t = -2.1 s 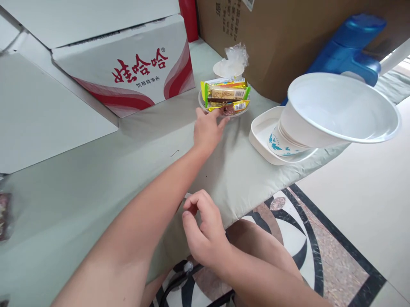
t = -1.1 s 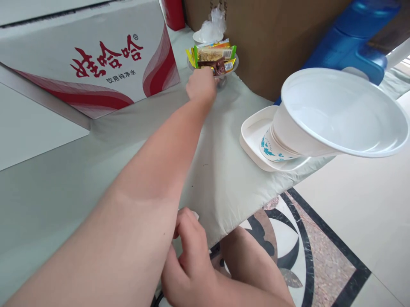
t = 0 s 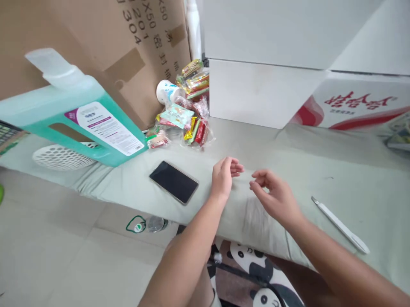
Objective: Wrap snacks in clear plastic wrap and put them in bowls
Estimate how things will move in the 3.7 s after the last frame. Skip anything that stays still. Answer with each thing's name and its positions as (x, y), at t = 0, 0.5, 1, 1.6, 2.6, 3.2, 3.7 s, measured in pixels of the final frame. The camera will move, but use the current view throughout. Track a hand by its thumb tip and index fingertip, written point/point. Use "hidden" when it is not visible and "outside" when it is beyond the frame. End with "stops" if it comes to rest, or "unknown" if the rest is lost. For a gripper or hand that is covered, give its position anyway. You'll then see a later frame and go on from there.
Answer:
pink scalloped plastic bowl: (195, 90) (186, 86) (188, 86) (187, 87) (170, 69) (164, 76) (157, 88)
white paper bowl with blue print: hidden hidden hidden hidden (184, 51) (178, 60) (172, 71)
wrapped bundle of yellow and red snack sticks: (192, 70) (192, 70) (192, 70) (192, 72) (178, 38) (170, 49) (160, 56)
wrapped bundle with yellow wafer pack and pink snack: hidden hidden hidden hidden (161, 61) (154, 69) (149, 83)
left hand: (231, 157)/(238, 163) (205, 155)/(211, 157) (207, 160)/(209, 162) (206, 158)/(207, 163) (179, 144)/(191, 140) (173, 143)/(185, 136) (166, 144)/(175, 136)
right hand: (251, 182)/(251, 180) (193, 98)/(187, 92) (189, 98)/(189, 94) (186, 92)/(191, 96) (179, 74)/(180, 71) (172, 80)/(174, 87) (174, 96)/(168, 97)

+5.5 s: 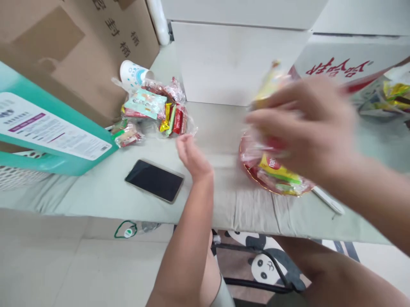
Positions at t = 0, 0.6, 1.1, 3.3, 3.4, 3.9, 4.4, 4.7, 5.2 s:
pink scalloped plastic bowl: (272, 169) (272, 169) (273, 160) (280, 154) stops
white paper bowl with blue print: hidden hidden hidden (295, 142) (295, 142) (295, 142) (295, 142) (295, 142) (360, 131)
wrapped bundle of yellow and red snack sticks: (269, 85) (192, 136) stops
wrapped bundle with yellow wafer pack and pink snack: (279, 166) (279, 166) (298, 147) (177, 114) stops
wrapped bundle of green and dark snack packets: hidden (277, 180) (277, 180) hidden (204, 105) stops
clear plastic wrap sheet: hidden hidden hidden (274, 181) (274, 181) (300, 180) (299, 163) (283, 127) (232, 127)
yellow snack bar: hidden hidden hidden (283, 192) (283, 192) (295, 178) (308, 163) (289, 123) (239, 126)
left hand: (190, 138)/(192, 139) (167, 140)/(174, 148) (251, 151)/(249, 145) (182, 137)/(176, 128) (186, 134)/(181, 126) (299, 198)/(298, 179) (304, 163)/(297, 169) (286, 127)/(274, 126) (230, 136)/(231, 130)
right hand: (251, 155)/(244, 125) (282, 157)/(296, 129) (305, 158)/(339, 134) unknown

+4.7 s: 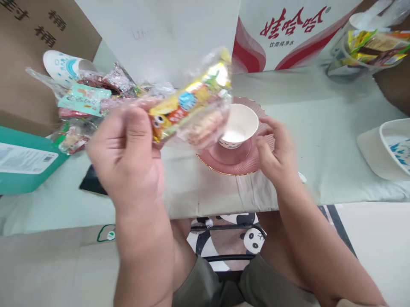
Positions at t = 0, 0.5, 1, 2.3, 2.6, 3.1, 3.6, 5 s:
pink scalloped plastic bowl: (236, 149) (236, 149) (236, 149) (236, 149) (234, 128) (233, 118) stops
white paper bowl with blue print: (238, 125) (289, 97) (314, 112) (311, 114) stops
white utility knife: (301, 177) (301, 177) (301, 177) (310, 142) (287, 142) (301, 142) (288, 150) (234, 193)
clear plastic wrap sheet: (195, 107) (178, 114) (184, 127) (190, 122) (185, 118) (254, 148) (248, 161) (206, 127)
yellow snack bar: (189, 101) (182, 112) (192, 124) (209, 122) (202, 118) (282, 149) (267, 159) (225, 126)
green snack stick packet: hidden hidden hidden (203, 121) (196, 116) (274, 150) (259, 166) (218, 125)
small round biscuit packet: (206, 126) hidden hidden (177, 139) (197, 143) (238, 154) (240, 159) (184, 143)
left hand: (151, 107)/(161, 107) (171, 125)/(174, 117) (182, 139)/(186, 134) (193, 143)/(182, 135) (192, 132)/(177, 128) (260, 171)/(230, 138) (262, 169)/(242, 142) (207, 141)/(184, 124)
right hand: (258, 140)/(253, 125) (314, 126)/(301, 129) (316, 128)/(310, 122) (284, 147)/(290, 153) (268, 147)/(264, 143) (270, 146)/(267, 142) (259, 156)/(265, 158) (230, 198)/(229, 211)

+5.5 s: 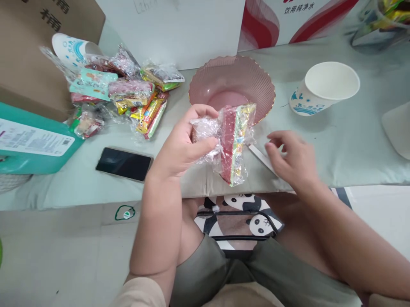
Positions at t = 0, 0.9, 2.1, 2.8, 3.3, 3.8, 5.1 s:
clear plastic wrap sheet: (225, 141) (249, 147) (247, 121) (262, 133) (253, 119) (237, 149) (214, 122)
yellow snack bar: (241, 136) hidden (277, 137) (275, 143) (280, 135) (278, 147) (327, 111)
green snack stick packet: (236, 143) (256, 178) (271, 135) (279, 134) (287, 125) (281, 135) (347, 99)
small round biscuit packet: (205, 136) (244, 148) (252, 151) (269, 148) (245, 130) (237, 161) (242, 103)
left hand: (222, 144)/(216, 120) (250, 142)/(241, 136) (255, 130)/(243, 125) (256, 134)/(246, 128) (226, 113)/(217, 116) (221, 165)/(219, 157) (189, 112)/(189, 123)
right hand: (264, 147)/(265, 140) (279, 131)/(279, 125) (262, 137)/(251, 139) (286, 124)/(272, 127) (301, 122)/(297, 121) (283, 130)/(284, 130) (401, 84)/(364, 88)

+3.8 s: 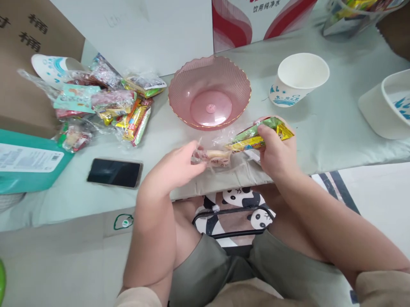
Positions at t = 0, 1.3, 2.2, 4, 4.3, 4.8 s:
clear plastic wrap sheet: (218, 148) (193, 124) (185, 127) (176, 149) (203, 131) (209, 139)
yellow snack bar: (256, 141) (298, 102) (196, 109) stops
green snack stick packet: (256, 130) (311, 89) (210, 96) stops
small round biscuit packet: (218, 159) (219, 103) stops
left hand: (206, 164)/(204, 156) (168, 117)/(169, 127) (159, 110)/(165, 128) (78, 99)/(118, 113) (75, 127)/(87, 128) (189, 125)/(188, 145)
right hand: (257, 124)/(259, 125) (354, 70)/(319, 77) (198, 155)/(184, 153) (209, 119)/(216, 123) (265, 78)/(275, 95) (241, 97)/(249, 103)

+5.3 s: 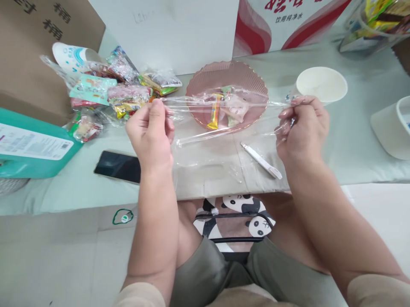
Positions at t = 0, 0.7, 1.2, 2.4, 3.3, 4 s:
clear plastic wrap sheet: (225, 119) (231, 165) (254, 137) (222, 110) (233, 128) (232, 143)
left hand: (148, 83)/(172, 116) (226, 175)/(223, 158) (229, 161)/(237, 162) (182, 126)/(178, 113) (184, 128)/(175, 135) (205, 133)/(191, 134)
right hand: (289, 105)/(296, 105) (269, 117)/(272, 118) (279, 107)/(277, 110) (277, 122)/(281, 114) (301, 133)/(304, 140) (277, 134)/(279, 134)

